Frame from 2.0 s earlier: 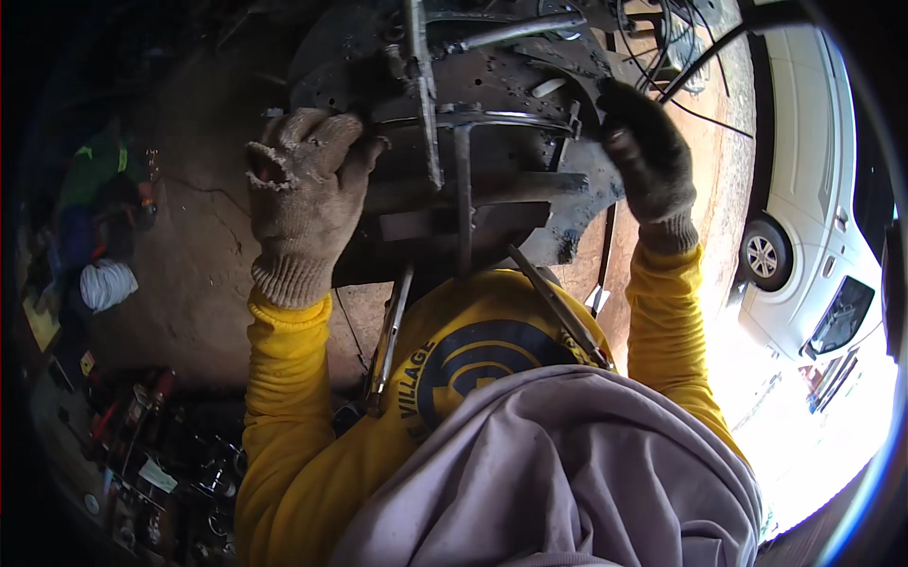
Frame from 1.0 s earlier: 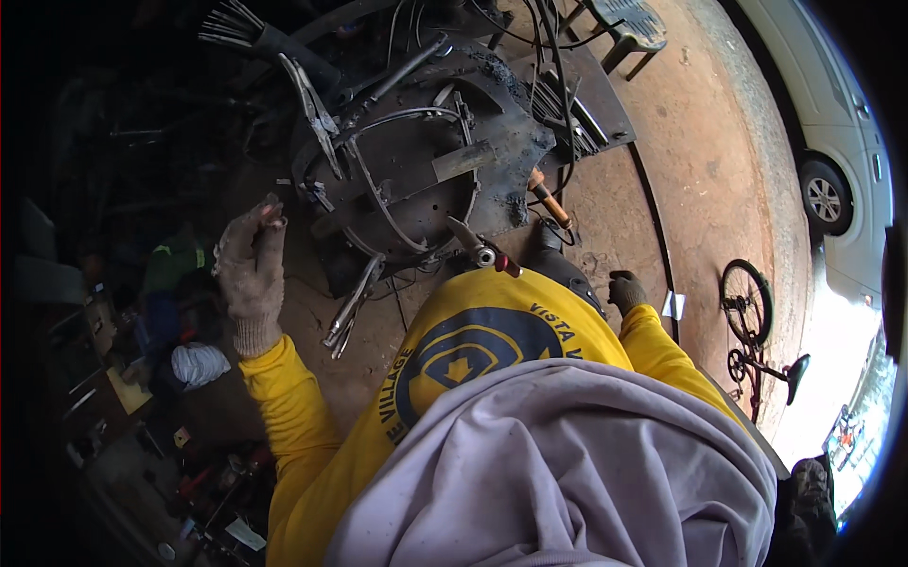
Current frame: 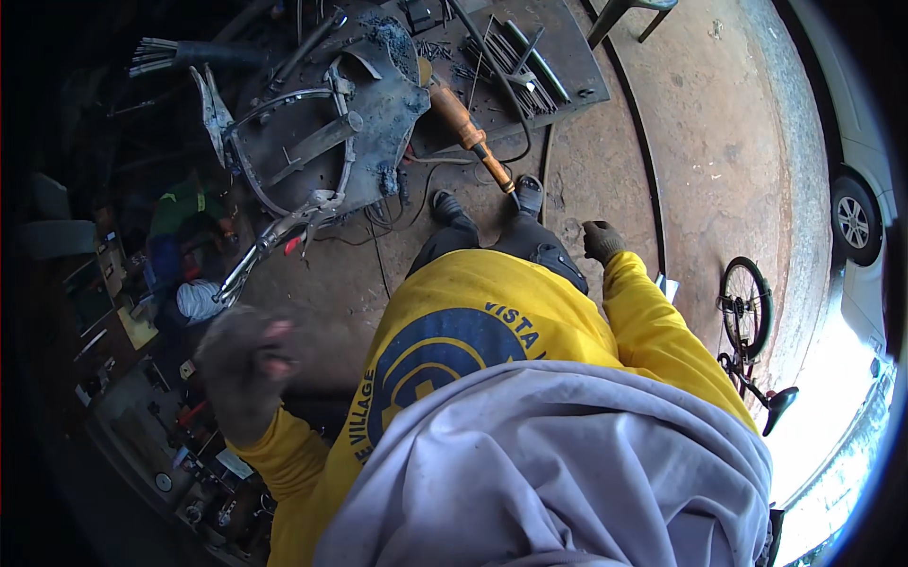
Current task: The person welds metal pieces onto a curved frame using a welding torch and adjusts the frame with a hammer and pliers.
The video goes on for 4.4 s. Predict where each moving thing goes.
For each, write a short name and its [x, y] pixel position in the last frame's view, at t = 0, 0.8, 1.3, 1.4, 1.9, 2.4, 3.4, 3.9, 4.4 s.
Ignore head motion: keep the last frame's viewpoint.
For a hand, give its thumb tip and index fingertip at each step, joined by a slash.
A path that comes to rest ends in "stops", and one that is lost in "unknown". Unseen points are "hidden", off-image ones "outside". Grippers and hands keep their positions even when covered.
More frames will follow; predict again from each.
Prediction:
left hand: [262, 348]/[252, 305] [421, 349]/[416, 351] [411, 300]/[411, 295] [412, 306]/[411, 299] [406, 295]/[412, 293] [406, 320]/[410, 321] [545, 209]/[535, 211] [580, 193]/[569, 202] [602, 130]/[585, 133]
right hand: [584, 220]/[583, 226] [575, 167]/[575, 172] [563, 170]/[565, 180] [569, 176]/[571, 184] [586, 189]/[585, 197] [601, 248]/[603, 250] [708, 176]/[702, 184] [706, 140]/[705, 151] [670, 53]/[670, 63]

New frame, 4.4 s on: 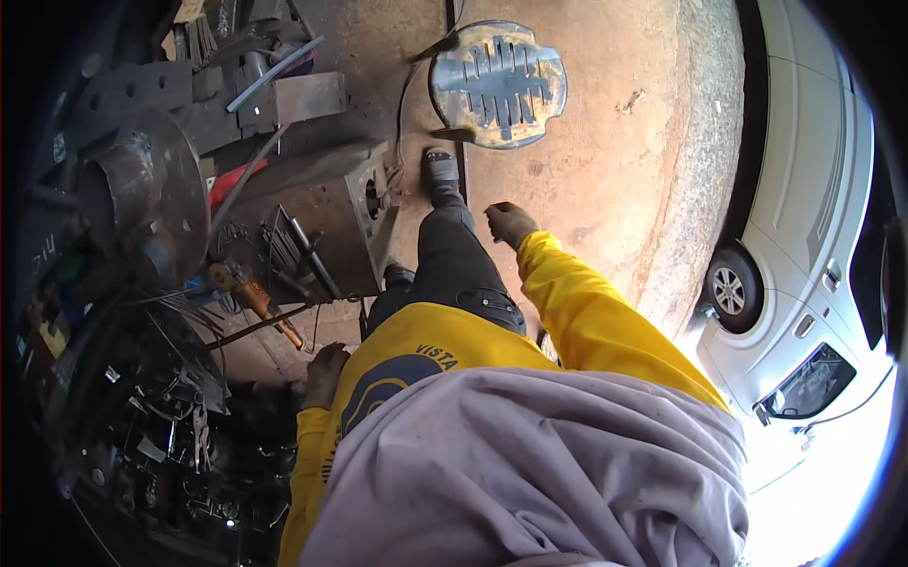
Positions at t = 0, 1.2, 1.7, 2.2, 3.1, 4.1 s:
left hand: [346, 358]/[341, 344] [349, 320]/[351, 315] [385, 324]/[391, 322] [396, 336]/[390, 330] [360, 321]/[359, 318] [378, 348]/[379, 342]
right hand: [492, 210]/[493, 214] [446, 126]/[453, 134] [449, 116]/[460, 123] [415, 146]/[424, 147] [442, 168]/[438, 172] [427, 168]/[437, 172]

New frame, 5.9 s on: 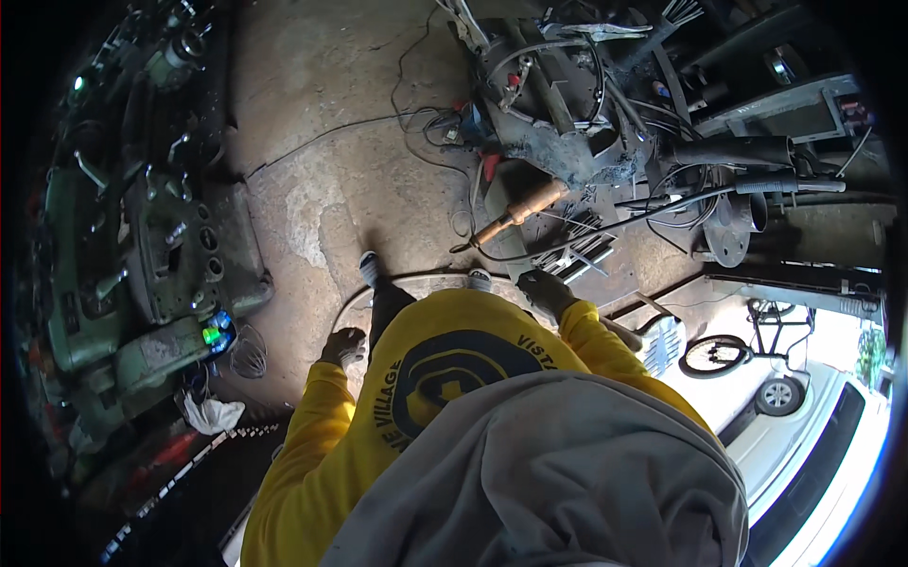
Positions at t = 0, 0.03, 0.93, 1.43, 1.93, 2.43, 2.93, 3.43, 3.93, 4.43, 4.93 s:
locking pliers with red-tipped lever: [516, 85] [516, 85] [516, 85] [529, 95] [543, 68] [540, 85] [534, 107] [546, 108] [532, 85] [552, 96] [602, 155]
left hand: [367, 332]/[367, 337] [362, 331]/[360, 336] [286, 256]/[286, 255] [419, 110]/[439, 96] [487, 108]/[545, 72] [513, 105]/[561, 79] [526, 116]/[547, 116] [536, 108]/[582, 90] [488, 124]/[568, 77] [525, 136]/[594, 105] [552, 180]/[612, 174]
right hand: [522, 285]/[523, 287] [517, 282]/[519, 282] [555, 129]/[485, 108] [557, 117]/[509, 97] [548, 92]/[523, 80] [516, 96]/[530, 93] [483, 121]/[487, 116] [510, 148]/[491, 157] [488, 141]/[491, 125] [495, 72]/[620, 126] [610, 174]/[661, 195]

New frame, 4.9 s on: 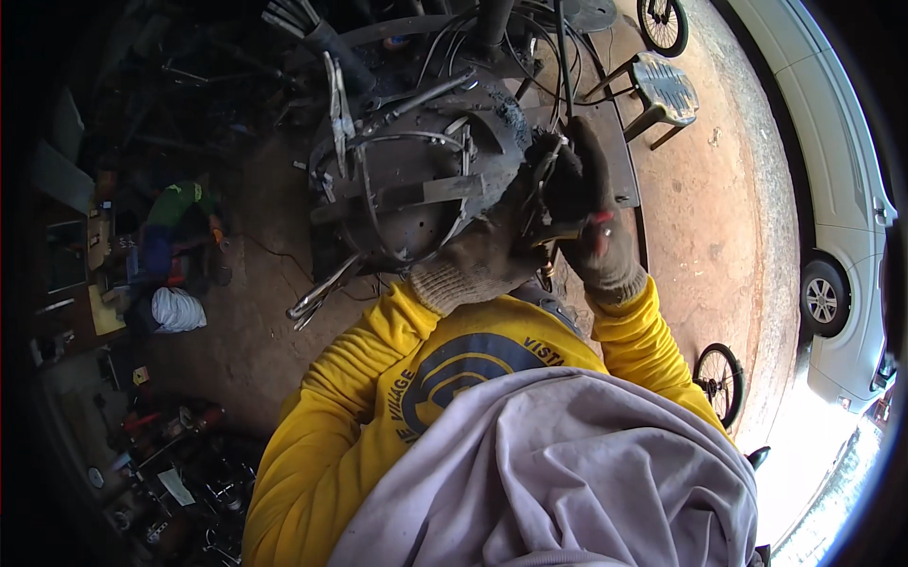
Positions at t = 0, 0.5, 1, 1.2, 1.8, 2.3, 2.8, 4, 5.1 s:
locking pliers with red-tipped lever: [542, 198] [538, 217] [530, 222] [530, 228] [526, 236] [544, 195] [494, 55] [446, 101] [443, 101]
left hand: [550, 250]/[546, 172] [513, 247]/[536, 182] [513, 250]/[531, 189] [503, 258]/[517, 197] [507, 269]/[521, 205] [551, 229]/[544, 167] [484, 119]/[474, 75] [395, 145]/[398, 138] [409, 148]/[400, 144]
right hand: [609, 249]/[582, 124] [582, 158]/[577, 183] [578, 189]/[570, 174] [584, 191]/[576, 172] [578, 194]/[568, 185] [582, 261]/[577, 117] [538, 37]/[514, 8] [478, 26]/[458, 27] [432, 36]/[416, 37]

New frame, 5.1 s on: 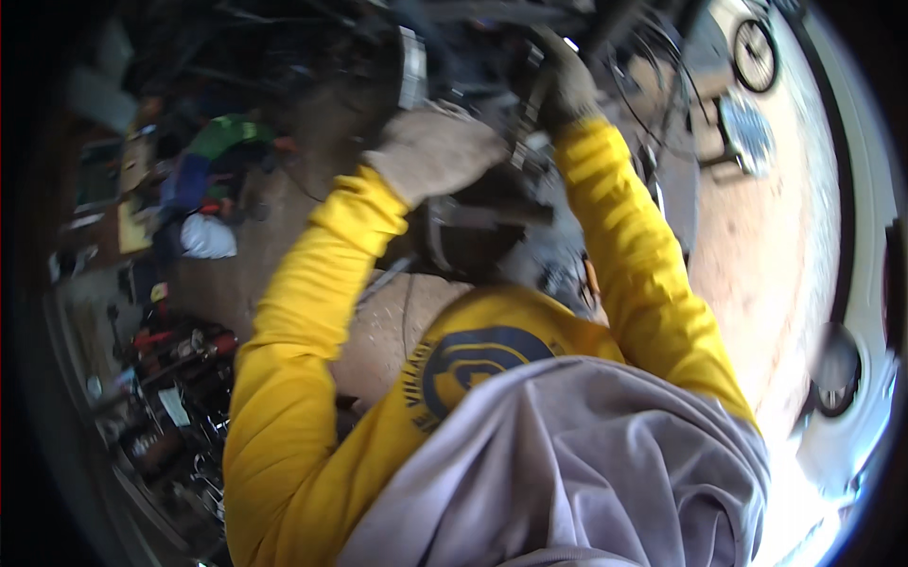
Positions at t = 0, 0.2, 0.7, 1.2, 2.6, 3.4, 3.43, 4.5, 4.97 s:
left hand: [487, 157]/[477, 148] [483, 154]/[472, 139] [461, 156]/[479, 140] [477, 156]/[482, 143] [484, 160]/[486, 147] [469, 155]/[477, 146] [470, 156]/[477, 147] stops
right hand: [534, 33]/[515, 27] [539, 18]/[509, 23] [542, 15]/[517, 22] [551, 20]/[521, 18] [566, 47]/[539, 36] [549, 49]/[536, 40] [543, 50]/[532, 42] [529, 40]/[505, 31] [544, 20]/[512, 25]

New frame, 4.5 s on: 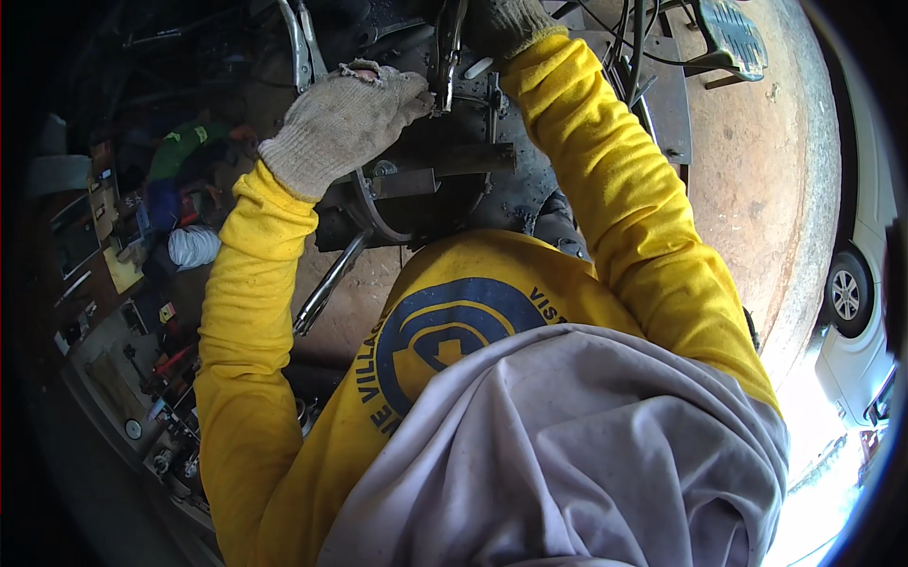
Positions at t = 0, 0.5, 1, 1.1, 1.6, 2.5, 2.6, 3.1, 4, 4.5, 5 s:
locking pliers with red-tipped lever: [448, 51] [447, 49] [447, 49] [446, 49] [449, 46] [462, 24] [459, 23] [457, 23] [454, 21] [445, 25] [438, 32]
left hand: [410, 109]/[411, 90] [407, 108]/[413, 88] [413, 103]/[412, 92] [412, 103]/[412, 93] [413, 105]/[413, 93] [471, 63]/[449, 32] [471, 59]/[453, 33] [478, 62]/[466, 24] [481, 61]/[473, 35] [455, 55]/[458, 22] [429, 59]/[460, 47]

